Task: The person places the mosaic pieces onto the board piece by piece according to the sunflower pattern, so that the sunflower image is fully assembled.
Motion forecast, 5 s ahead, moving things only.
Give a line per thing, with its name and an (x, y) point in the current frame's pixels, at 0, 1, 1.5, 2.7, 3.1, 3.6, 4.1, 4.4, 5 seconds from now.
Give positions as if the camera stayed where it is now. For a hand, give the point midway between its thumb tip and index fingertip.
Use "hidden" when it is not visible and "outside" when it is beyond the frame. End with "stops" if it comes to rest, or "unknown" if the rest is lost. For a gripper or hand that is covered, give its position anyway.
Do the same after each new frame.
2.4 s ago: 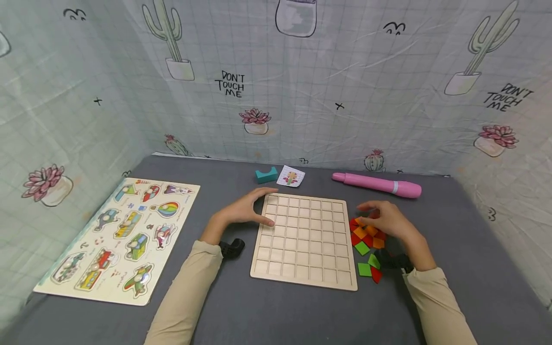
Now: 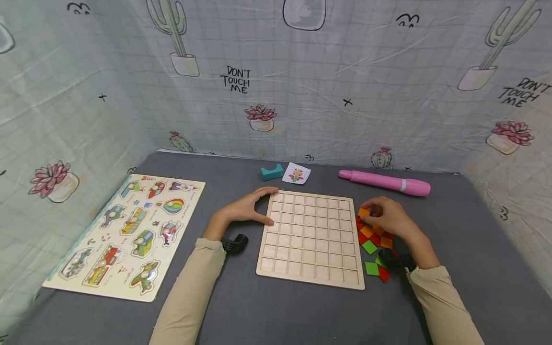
orange square tile: (364, 213) (324, 213) (312, 211) stops
right hand: (361, 214) (320, 215) (310, 213) (310, 211) (321, 209) (341, 213) (356, 217) stops

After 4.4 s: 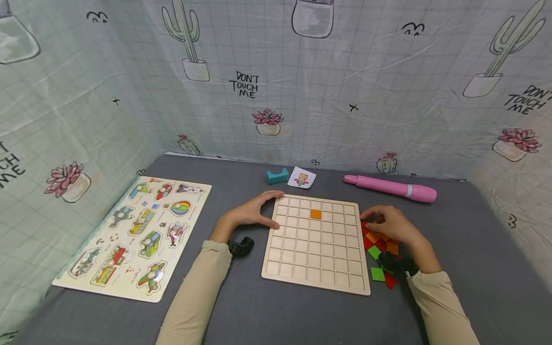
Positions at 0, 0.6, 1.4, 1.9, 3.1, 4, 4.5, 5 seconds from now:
red triangle tile: (364, 223) (366, 221) (355, 217) (337, 218) (325, 216) stops
right hand: (363, 223) (363, 224) (353, 220) (335, 221) (324, 217) (354, 221) (360, 226) (362, 225)

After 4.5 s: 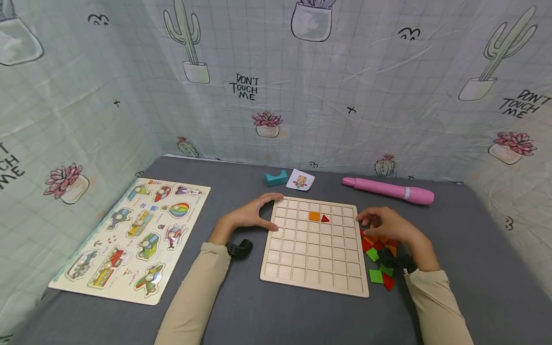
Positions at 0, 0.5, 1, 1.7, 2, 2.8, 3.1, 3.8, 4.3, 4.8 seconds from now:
red triangle tile: (363, 231) (364, 231) (362, 226) (363, 226) (363, 222) (336, 219) (322, 217) (303, 214) stops
right hand: (359, 228) (361, 226) (360, 228) (362, 228) (361, 225) (335, 223) (321, 220) (301, 216) stops

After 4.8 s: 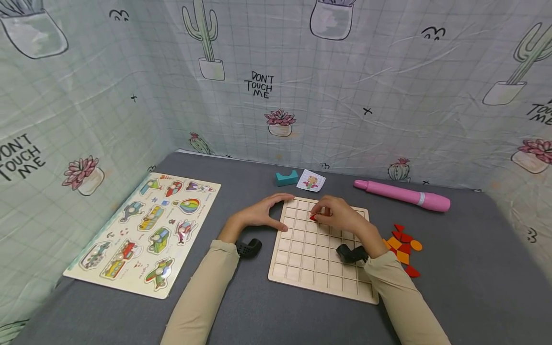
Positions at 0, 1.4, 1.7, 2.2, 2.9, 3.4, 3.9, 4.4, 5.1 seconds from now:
orange round tile: (416, 245) (416, 245) (416, 245) (417, 247) (414, 245) (407, 240) (396, 237) (388, 233) (361, 231)
right hand: (313, 217) (384, 225) (396, 229) (410, 241) (410, 248) (403, 243) (394, 239) (385, 235) (357, 234)

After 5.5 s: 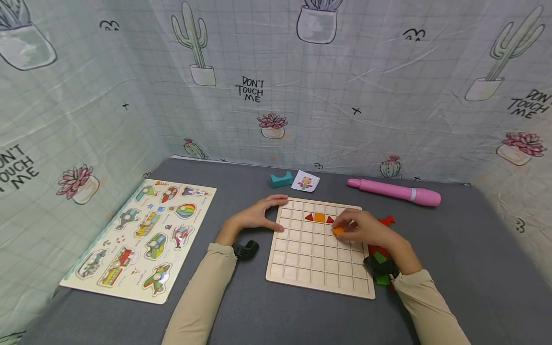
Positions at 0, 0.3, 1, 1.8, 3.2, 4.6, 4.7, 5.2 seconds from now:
orange round tile: (338, 230) (327, 232) (321, 229) stops
orange square tile: (382, 232) (382, 232) (382, 232) (382, 232) (370, 227) (372, 227) (370, 226) (355, 228)
right hand: (333, 234) (324, 236) (318, 232) (317, 232) (370, 230) (366, 227) (365, 227) (350, 230)

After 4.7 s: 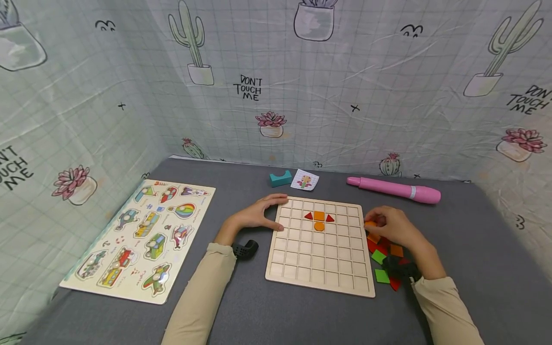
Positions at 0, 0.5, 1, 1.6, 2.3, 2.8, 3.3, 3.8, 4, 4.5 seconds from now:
orange square tile: (369, 224) (354, 226) (339, 231) (331, 227) stops
right hand: (364, 225) (349, 228) (337, 234) (332, 233) (333, 234) (343, 229) (364, 232) (371, 238) stops

